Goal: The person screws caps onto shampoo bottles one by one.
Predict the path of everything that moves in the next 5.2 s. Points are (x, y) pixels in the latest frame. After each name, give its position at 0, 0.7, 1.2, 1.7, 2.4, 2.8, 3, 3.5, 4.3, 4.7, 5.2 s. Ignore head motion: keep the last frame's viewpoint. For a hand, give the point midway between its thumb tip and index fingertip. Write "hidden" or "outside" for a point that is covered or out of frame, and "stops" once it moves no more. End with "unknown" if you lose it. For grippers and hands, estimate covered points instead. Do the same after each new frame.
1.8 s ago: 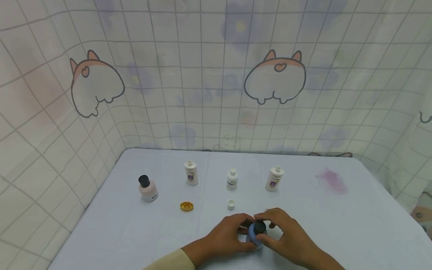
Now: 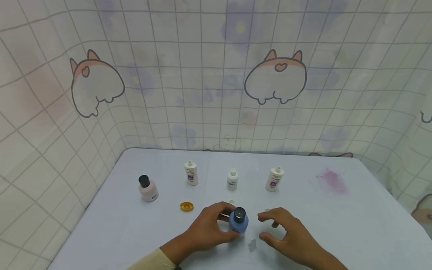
blue shampoo bottle with black cap: (238, 221) (227, 215) (218, 211) (209, 206) (199, 200) (193, 197) (191, 196) (184, 196) (172, 196) (166, 198) (159, 199)
left hand: (237, 219) (227, 214) (218, 210) (209, 205) (200, 198) (193, 195) (191, 194) (186, 194) (174, 196) (168, 197) (162, 196)

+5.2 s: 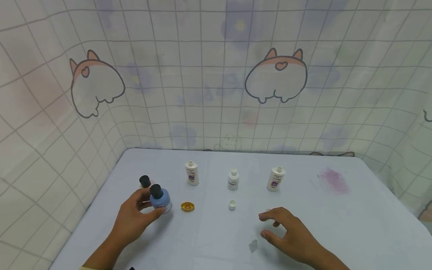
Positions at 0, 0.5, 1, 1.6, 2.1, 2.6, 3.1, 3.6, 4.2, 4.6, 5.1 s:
blue shampoo bottle with black cap: (160, 200) (154, 200) (151, 200) (147, 201) (144, 203) stops
left hand: (162, 197) (157, 198) (154, 199) (150, 200) (147, 201) (146, 202) (145, 202) (144, 202) (144, 202) (144, 202) (140, 198)

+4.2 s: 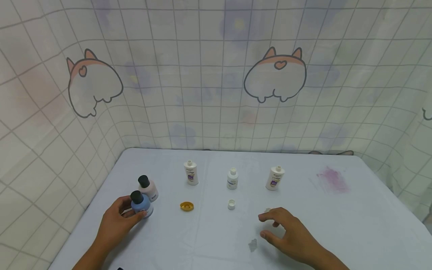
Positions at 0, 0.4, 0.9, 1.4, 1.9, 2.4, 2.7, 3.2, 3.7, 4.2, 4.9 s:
left hand: (143, 202) (143, 202) (139, 198) (137, 194) (140, 188) (147, 184) (151, 182) (163, 182) (170, 181) (178, 181) (183, 177)
right hand: (258, 224) (257, 223) (257, 223) (256, 223) (256, 222) (255, 223) (255, 222) (252, 221) (249, 220) (244, 218) (233, 215)

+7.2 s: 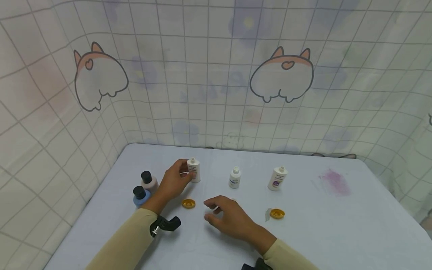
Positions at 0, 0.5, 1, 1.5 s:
right hand: (204, 207) (199, 204) (194, 202) (192, 199)

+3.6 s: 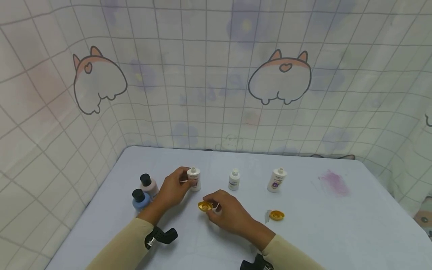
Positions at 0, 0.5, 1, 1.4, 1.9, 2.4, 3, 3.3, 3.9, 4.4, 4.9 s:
white oval shampoo bottle: (194, 179) (198, 187) (203, 195) (208, 201) (216, 208) (222, 213) stops
gold oval bottle cap: (205, 205) (218, 204) (228, 206) (232, 208) (238, 209) (243, 210) (244, 210) (244, 210) (241, 208) (239, 205) (229, 203)
left hand: (195, 174) (199, 182) (205, 190) (210, 196) (217, 202) (223, 207) stops
right hand: (205, 203) (217, 203) (226, 205) (230, 206) (237, 207) (241, 208) (241, 209) (241, 208) (238, 206) (236, 203) (229, 201)

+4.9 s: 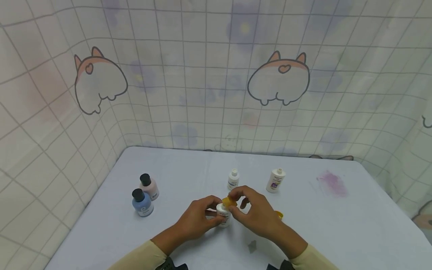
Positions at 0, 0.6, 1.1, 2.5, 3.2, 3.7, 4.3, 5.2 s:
right hand: (229, 200) (221, 203) (221, 205) (222, 204) (223, 206) (227, 208) (225, 201) (224, 204)

